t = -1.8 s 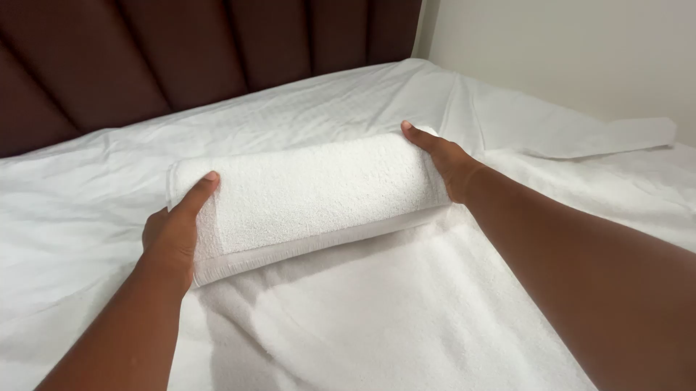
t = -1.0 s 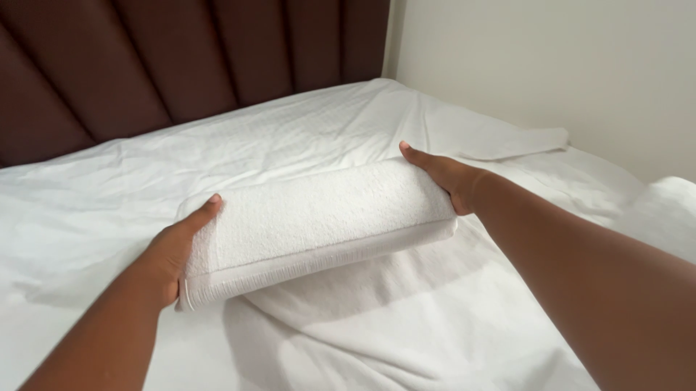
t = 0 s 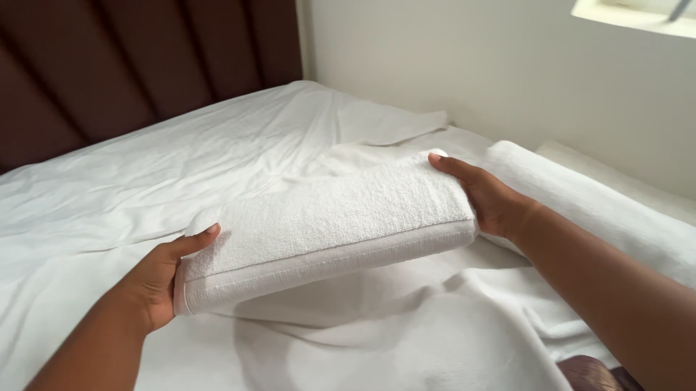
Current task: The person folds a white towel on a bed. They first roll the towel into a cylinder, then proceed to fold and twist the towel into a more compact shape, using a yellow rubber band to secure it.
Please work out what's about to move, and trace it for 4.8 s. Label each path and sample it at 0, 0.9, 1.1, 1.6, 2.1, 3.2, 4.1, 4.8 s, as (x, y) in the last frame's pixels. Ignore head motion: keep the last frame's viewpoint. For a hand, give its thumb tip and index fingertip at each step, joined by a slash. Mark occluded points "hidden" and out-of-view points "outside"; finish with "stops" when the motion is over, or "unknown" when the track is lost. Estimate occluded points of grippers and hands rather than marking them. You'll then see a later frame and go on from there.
rolled white towel: (328, 236) (468, 169) (516, 172) (585, 190) (628, 201) (598, 180) stops
left hand: (216, 227)/(220, 247) (420, 135)/(378, 127) (488, 111)/(433, 96) (587, 106)/(529, 91) (629, 153)/(608, 89) (449, 198)/(445, 160) (193, 264)/(189, 232) (70, 318)/(56, 281)
right hand: (433, 156)/(420, 175) outside/(647, 134) outside outside outside outside (262, 218)/(270, 188) (170, 250)/(184, 217)

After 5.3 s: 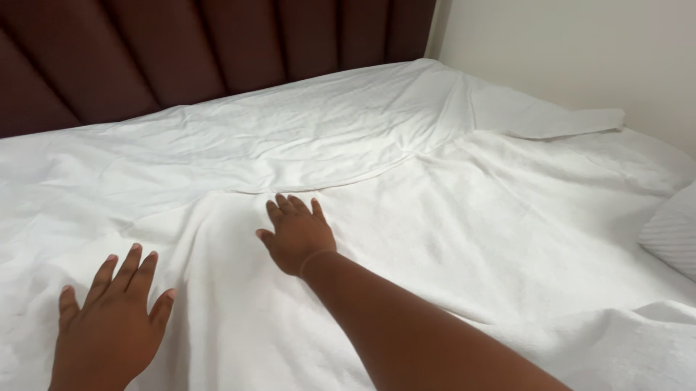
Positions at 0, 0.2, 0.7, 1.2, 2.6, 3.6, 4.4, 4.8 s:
crumpled off-white towel: hidden outside outside outside outside (64, 285) (247, 131) (394, 148)
left hand: (168, 294)/(146, 258) (139, 308)/(110, 272) (96, 344)/(18, 349) (62, 351)/(52, 371) outside outside (35, 59)/(67, 43) (314, 192)/(304, 148)
right hand: (260, 231)/(271, 202) (233, 244)/(245, 214) (155, 292)/(171, 258) (70, 346)/(96, 302) outside (141, 215)/(103, 230) (333, 221)/(272, 173) (406, 237)/(382, 215)

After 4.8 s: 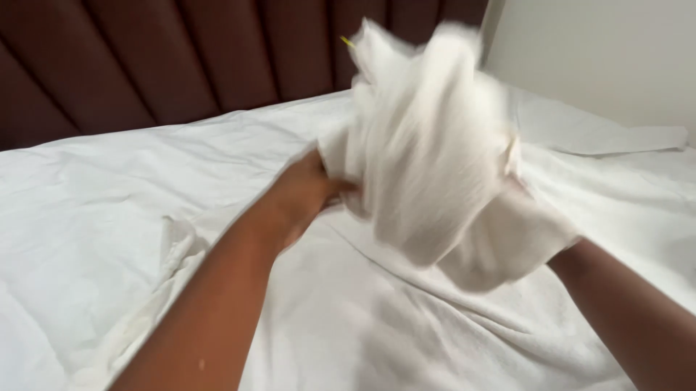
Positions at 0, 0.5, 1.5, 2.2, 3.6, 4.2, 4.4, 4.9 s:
crumpled off-white towel: (435, 157) (414, 226) (412, 218) (418, 224) (421, 219) (411, 227) (412, 227) (410, 218)
left hand: (362, 183)/(356, 148) (225, 276)/(201, 254) (419, 307)/(364, 252) (378, 269)/(362, 255) (430, 319)/(413, 255) (357, 260)/(356, 248) (350, 257)/(348, 251) (412, 323)/(412, 255)
right hand: (437, 238)/(417, 215) (434, 262)/(419, 223) (393, 269)/(373, 261) (416, 321)/(402, 288) (425, 285)/(416, 275) (475, 230)/(468, 217) (483, 226)/(483, 214) (423, 312)/(416, 299)

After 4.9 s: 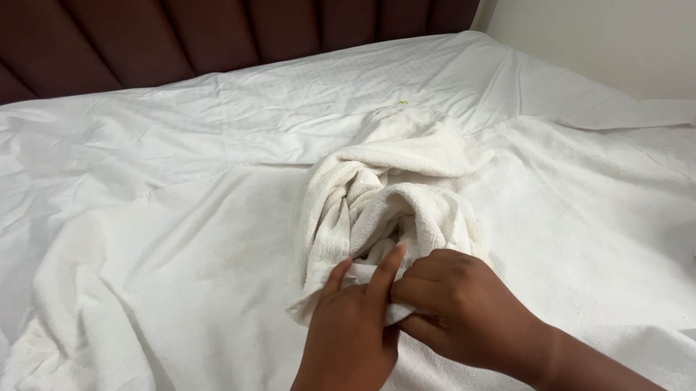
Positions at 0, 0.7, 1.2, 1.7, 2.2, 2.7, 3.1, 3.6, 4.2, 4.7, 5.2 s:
crumpled off-white towel: (391, 206) (390, 211) (390, 217) (387, 226) (381, 215) (363, 23) (357, 113) (370, 152) (364, 152) (370, 157) (365, 164)
left hand: (397, 325)/(396, 247) (331, 278)/(336, 241) (285, 261)/(283, 229) (368, 276)/(311, 259) (387, 309)/(332, 253) (344, 81)/outside (389, 236)/(367, 146) (356, 262)/(358, 252) (400, 296)/(368, 218) (359, 275)/(356, 229) (333, 262)/(320, 229)
right hand: (407, 320)/(398, 306) (438, 245)/(439, 231) (449, 217)/(459, 206) (424, 259)/(419, 232) (403, 280)/(395, 238) (404, 32)/(416, 2) (376, 198)/(383, 183) (398, 255)/(394, 243) (399, 248)/(389, 226) (386, 253)/(380, 232) (420, 209)/(415, 194)

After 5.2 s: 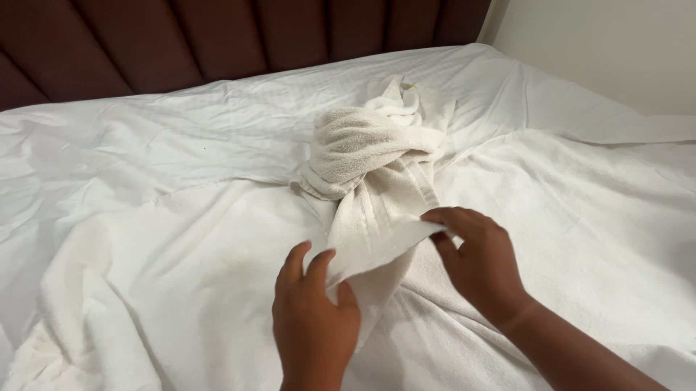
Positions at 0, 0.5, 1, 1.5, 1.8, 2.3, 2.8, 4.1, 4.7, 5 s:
crumpled off-white towel: (375, 185) (377, 178) (373, 188) (379, 194) (385, 197) (385, 198) (384, 201) (380, 180) (385, 186) (391, 184)
left hand: (341, 287)/(327, 251) (377, 295)/(379, 262) (381, 304)/(388, 307) (376, 310)/(370, 256) (374, 313)/(377, 277) (377, 320)/(367, 289) (370, 333)/(375, 313) (376, 334)/(366, 271) (361, 300)/(374, 285) (348, 288)/(337, 243)
right hand: (431, 233)/(426, 217) (383, 292)/(381, 284) (406, 259)/(396, 242) (385, 274)/(388, 262) (375, 295)/(376, 281) (400, 281)/(391, 265) (411, 260)/(402, 201) (398, 197)/(382, 182) (412, 245)/(398, 231) (402, 269)/(389, 249)

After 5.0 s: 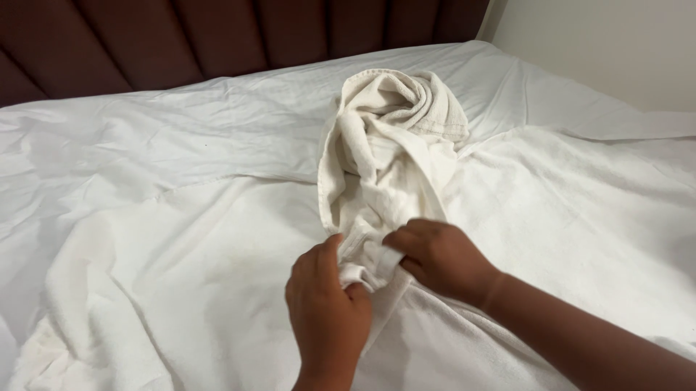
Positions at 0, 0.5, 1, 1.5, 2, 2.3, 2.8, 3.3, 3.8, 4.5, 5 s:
crumpled off-white towel: (389, 179) (391, 181) (392, 185) (389, 188) (389, 187) (388, 191) (389, 190) (391, 188) (391, 195) (385, 185) (384, 183)
left hand: (347, 281)/(336, 237) (386, 293)/(381, 263) (353, 274)/(350, 252) (338, 268)/(326, 230) (348, 273)/(345, 262) (320, 269)/(318, 259) (370, 280)/(370, 270) (403, 272)/(390, 239) (312, 232)/(314, 235) (390, 289)/(386, 228) (370, 286)/(376, 256)
right hand: (400, 263)/(387, 244) (392, 294)/(379, 279) (430, 244)/(427, 238) (407, 251)/(414, 247) (398, 271)/(397, 257) (429, 243)/(428, 230) (405, 275)/(401, 263) (395, 266)/(384, 252) (429, 233)/(423, 227) (385, 275)/(379, 261) (399, 286)/(383, 270)

